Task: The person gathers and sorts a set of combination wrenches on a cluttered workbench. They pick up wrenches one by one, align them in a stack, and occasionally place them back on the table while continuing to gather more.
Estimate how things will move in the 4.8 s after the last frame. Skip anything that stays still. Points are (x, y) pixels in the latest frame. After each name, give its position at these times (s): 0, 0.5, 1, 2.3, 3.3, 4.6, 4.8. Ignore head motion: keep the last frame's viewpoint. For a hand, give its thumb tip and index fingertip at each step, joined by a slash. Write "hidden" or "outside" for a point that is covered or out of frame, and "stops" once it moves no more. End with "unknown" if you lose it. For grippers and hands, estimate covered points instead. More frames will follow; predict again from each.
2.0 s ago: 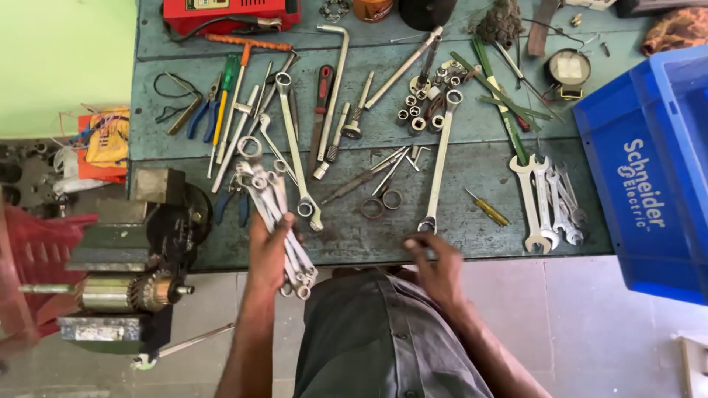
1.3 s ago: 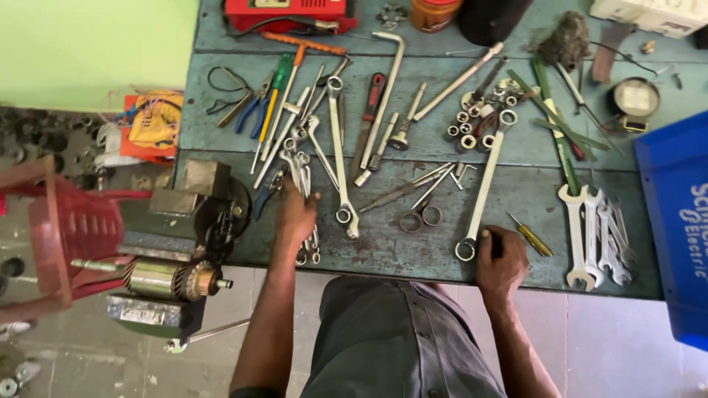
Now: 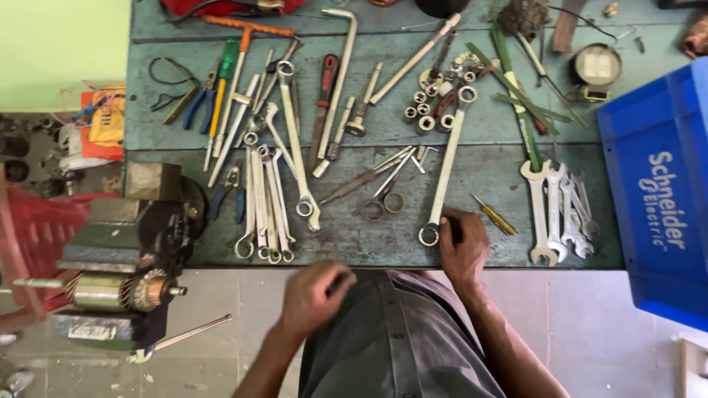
left hand: (353, 279)/(347, 272) (316, 311)/(323, 302) (352, 324)/(356, 311) (343, 285)/(341, 287) (346, 273)/(345, 275) (382, 300)/(369, 301) (357, 310)/(359, 312)
right hand: (447, 219)/(449, 214) (439, 223)/(444, 212) (440, 233)/(443, 221) (443, 234)/(446, 224) (445, 233)/(449, 219) (436, 241)/(438, 227) (436, 242)/(437, 227)

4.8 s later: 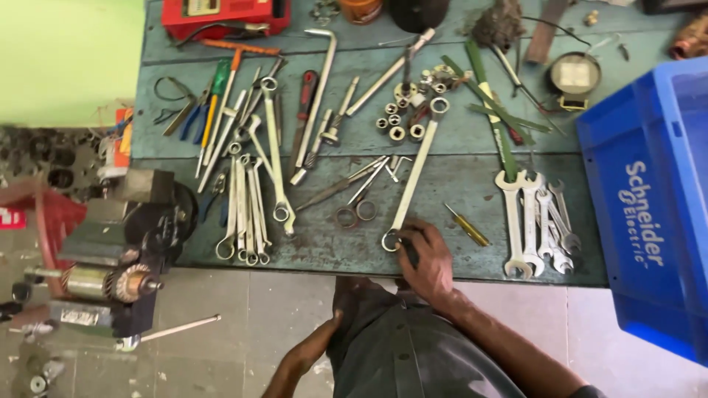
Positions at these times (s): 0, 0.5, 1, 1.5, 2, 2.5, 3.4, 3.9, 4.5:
left hand: (336, 314)/(344, 317) (345, 314)/(348, 319) (314, 308)/(319, 308) (264, 297)/(279, 303) (250, 287)/(275, 289) (260, 293)/(281, 301) (270, 295)/(283, 308) (267, 293)/(289, 301) (276, 288)/(291, 291)
right hand: (399, 247)/(399, 232) (402, 246)/(402, 233) (390, 244)/(392, 232) (288, 234)/(288, 219) (279, 246)/(274, 233) (278, 246)/(273, 234) (278, 248)/(274, 236) (280, 245)/(276, 233) (284, 239)/(280, 226)

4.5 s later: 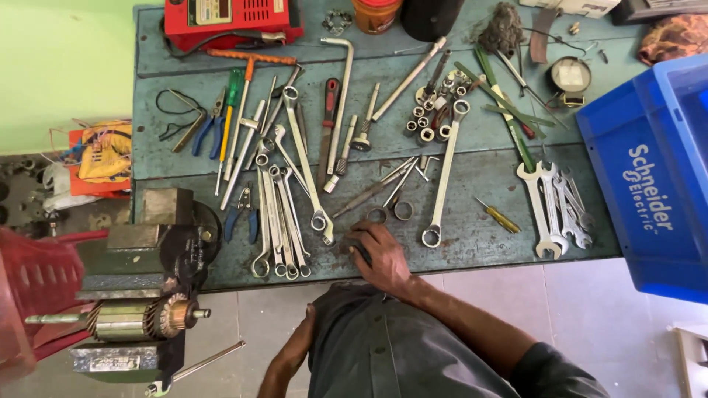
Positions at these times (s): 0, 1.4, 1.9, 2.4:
left hand: (309, 308)/(315, 312) (298, 317)/(330, 322) (294, 317)/(336, 317) (302, 305)/(332, 304)

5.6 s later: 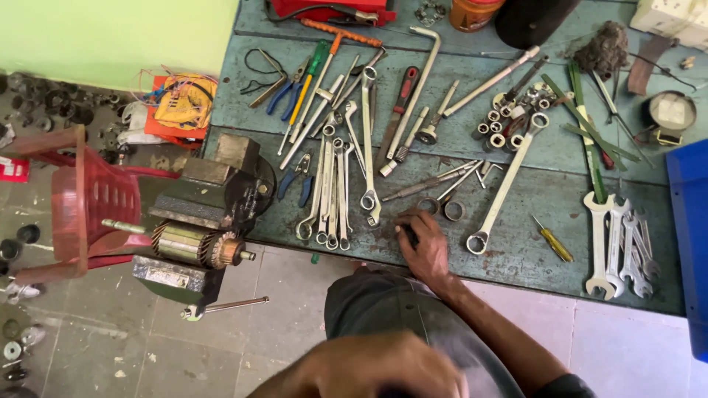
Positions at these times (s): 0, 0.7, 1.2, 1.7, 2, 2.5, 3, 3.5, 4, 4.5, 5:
bunch of silver ring wrenches: (330, 190) (321, 183) (312, 186) (312, 183) (313, 182) (315, 182) (313, 178) (309, 182) stops
long silver ring wrench: (367, 137) (356, 132) (357, 123) stops
large offset ring wrench: (360, 161) (349, 158) (350, 141) stops
small slim ring wrench: hidden hidden hidden hidden hidden hidden (332, 176) (331, 175) (293, 209) (280, 218) (281, 208)
medium silver ring wrench: hidden hidden hidden hidden hidden (342, 188) (355, 192) (353, 200) (365, 194) (344, 185) (351, 190)
left hand: outside (326, 226)/(321, 225) (307, 216)/(294, 196) (301, 206)/(294, 197) (299, 201)/(293, 196) (299, 202)/(296, 198) (320, 192)/(321, 191) (323, 198)/(327, 188) (308, 226)/(309, 205) (276, 211)/(293, 207) (282, 203)/(291, 193)
right hand: (401, 228)/(400, 221) (373, 206)/(373, 197) (345, 186)/(346, 178) (325, 182)/(329, 171) (309, 175)/(324, 173) (326, 211)/(340, 185) (341, 205)/(349, 190) (342, 213)/(346, 202) (351, 213)/(355, 201) (314, 163)/(324, 163) (323, 169)/(334, 168)

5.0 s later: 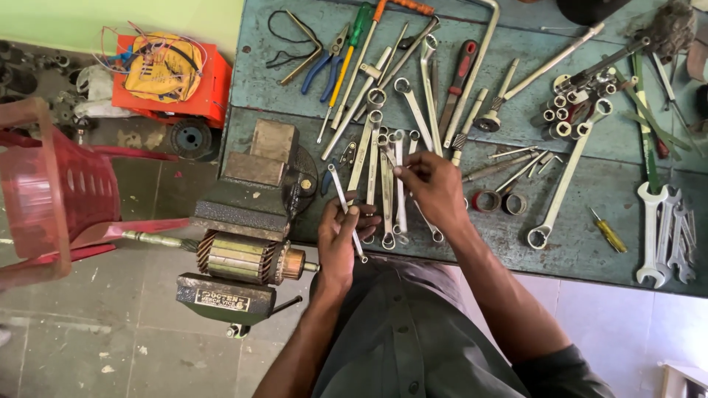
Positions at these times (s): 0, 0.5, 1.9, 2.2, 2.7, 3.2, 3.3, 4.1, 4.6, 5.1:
small slim ring wrench: (347, 213) (346, 226) (329, 229) (357, 248) (351, 250) (347, 331) (352, 350) (375, 371) (430, 337) (398, 336)
small silver ring wrench: (399, 188) (352, 226) (337, 226) (362, 245) (360, 245) (352, 325) (354, 345) (378, 363) (438, 332) (412, 327)
left hand: (352, 208)/(354, 195) (355, 219)/(358, 215) (342, 226)/(346, 224) (363, 238)/(369, 222) (354, 241)/(367, 227) (350, 344)/(344, 318) (355, 367)/(346, 341) (386, 379)/(384, 359) (443, 346)/(443, 329) (419, 364)/(421, 337)
right hand: (395, 170)/(403, 168) (444, 187)/(443, 180) (395, 229)/(395, 219) (403, 232)/(401, 222) (383, 283)/(377, 282) (379, 331)/(371, 333) (381, 349)/(377, 352) (405, 377)/(395, 374) (449, 371)/(439, 371) (429, 361)/(421, 367)

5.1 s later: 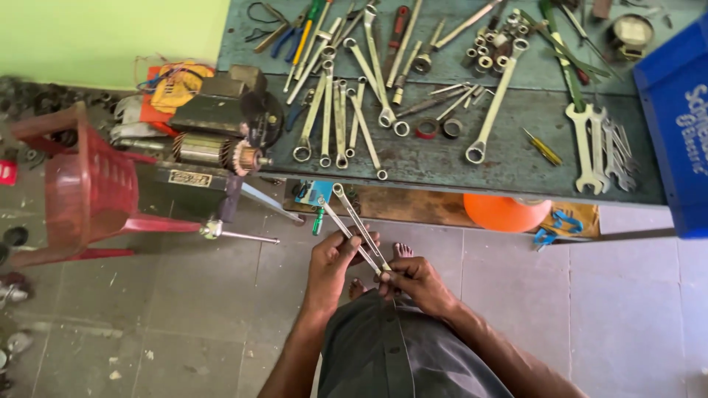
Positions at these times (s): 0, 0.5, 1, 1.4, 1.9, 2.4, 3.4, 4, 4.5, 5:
small slim ring wrench: (350, 237) (341, 241) (359, 231) (364, 218) (337, 178) (331, 168) (376, 170) (382, 178) (375, 179) (320, 180)
small silver ring wrench: (362, 229) (357, 230) (367, 217) (375, 205) (342, 173) (338, 165) (384, 165) (388, 173) (385, 178) (326, 178)
left hand: (357, 240)/(365, 229) (281, 257)/(340, 225) (306, 230)/(378, 194) (314, 209)/(371, 176) (332, 156)/(342, 153) (339, 150)/(342, 161) (370, 142)/(387, 146) (379, 153)/(391, 155) (381, 168)/(387, 158) (324, 166)/(329, 162)
right hand: (385, 273)/(381, 283) (384, 277)/(383, 286) (406, 256)/(402, 266) (407, 243)/(407, 254) (367, 218)/(365, 229) (367, 190)/(368, 194) (405, 180)/(406, 182) (410, 182)/(413, 183) (412, 192)/(408, 187) (382, 190)/(379, 186)

